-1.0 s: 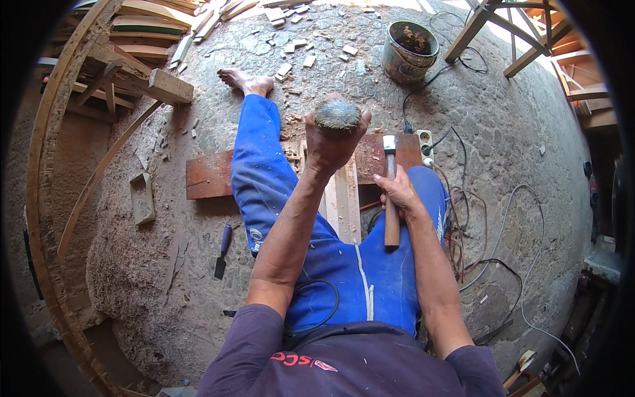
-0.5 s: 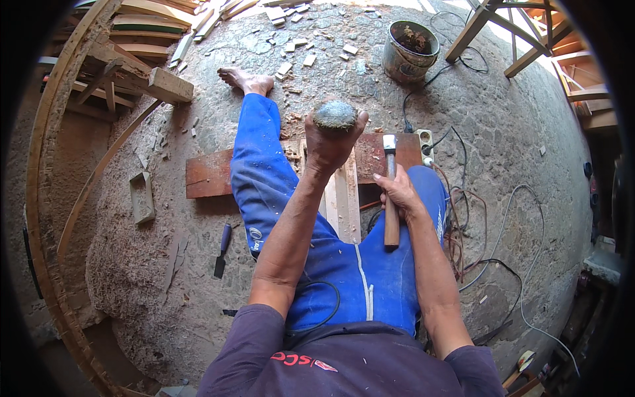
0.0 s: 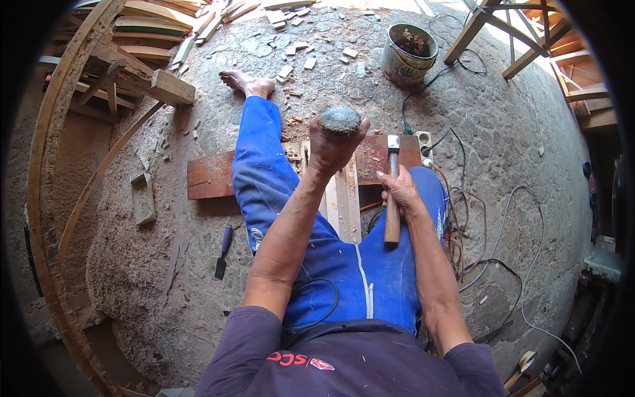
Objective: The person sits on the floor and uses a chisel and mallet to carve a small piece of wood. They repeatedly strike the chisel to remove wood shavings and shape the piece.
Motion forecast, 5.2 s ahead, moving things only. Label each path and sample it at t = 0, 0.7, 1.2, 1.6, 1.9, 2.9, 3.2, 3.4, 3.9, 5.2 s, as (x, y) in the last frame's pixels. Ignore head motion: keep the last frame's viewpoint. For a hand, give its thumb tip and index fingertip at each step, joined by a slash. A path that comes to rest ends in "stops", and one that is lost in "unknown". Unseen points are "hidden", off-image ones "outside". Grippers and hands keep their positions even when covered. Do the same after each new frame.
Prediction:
chisel with a worn round-topped handle: (338, 121) (332, 144) (353, 123) (367, 125) (317, 141) (341, 107) (350, 106) (323, 108) (332, 105) (322, 85)
hatchet with wooden handle: (393, 165) (370, 147) (405, 103) (420, 148) (425, 182) (426, 182) (425, 182) (427, 181) (405, 118) (389, 27)
left hand: (367, 124)/(355, 127) (359, 138)/(357, 125) (373, 127)/(364, 126) (381, 130)/(369, 127) (350, 138)/(336, 139) (368, 108)/(359, 113) (373, 107)/(363, 111) (353, 106)/(345, 113) (356, 105)/(349, 109) (345, 84)/(343, 88)
right hand: (378, 173)/(385, 170) (393, 174)/(386, 129) (424, 140)/(419, 90) (413, 180)/(418, 149) (425, 201)/(432, 177) (424, 200)/(432, 178) (424, 201)/(432, 178) (422, 199)/(432, 177) (404, 152)/(410, 108) (394, 78)/(391, 24)

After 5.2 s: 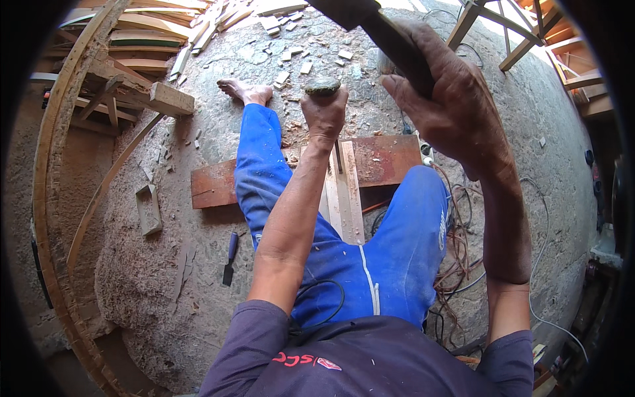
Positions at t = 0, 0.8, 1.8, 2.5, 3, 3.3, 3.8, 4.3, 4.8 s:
chisel with a worn round-topped handle: (321, 88) (335, 88) (340, 107) (340, 112) (327, 109) (330, 110) (334, 120) (332, 97) (333, 96)
hatchet with wooden handle: (380, 30) (423, 161) (451, 176) (433, 161) (390, 114) (431, 86) (365, 105) (413, 27) (402, 16)
left hand: (344, 87)/(342, 91) (353, 86)/(350, 89) (366, 107)/(358, 112) (365, 112)/(355, 117) (355, 107)/(348, 111) (355, 110)/(348, 116) (362, 105)/(353, 97) (355, 102)/(352, 107) (356, 99)/(353, 106)
right hand: (389, 81)/(382, 27) (412, 191)/(420, 155) (427, 198)/(438, 172) (414, 192)/(419, 155) (393, 150)/(399, 96) (417, 127)/(428, 63) (396, 127)/(378, 86) (391, 58)/(378, 9) (387, 47)/outside

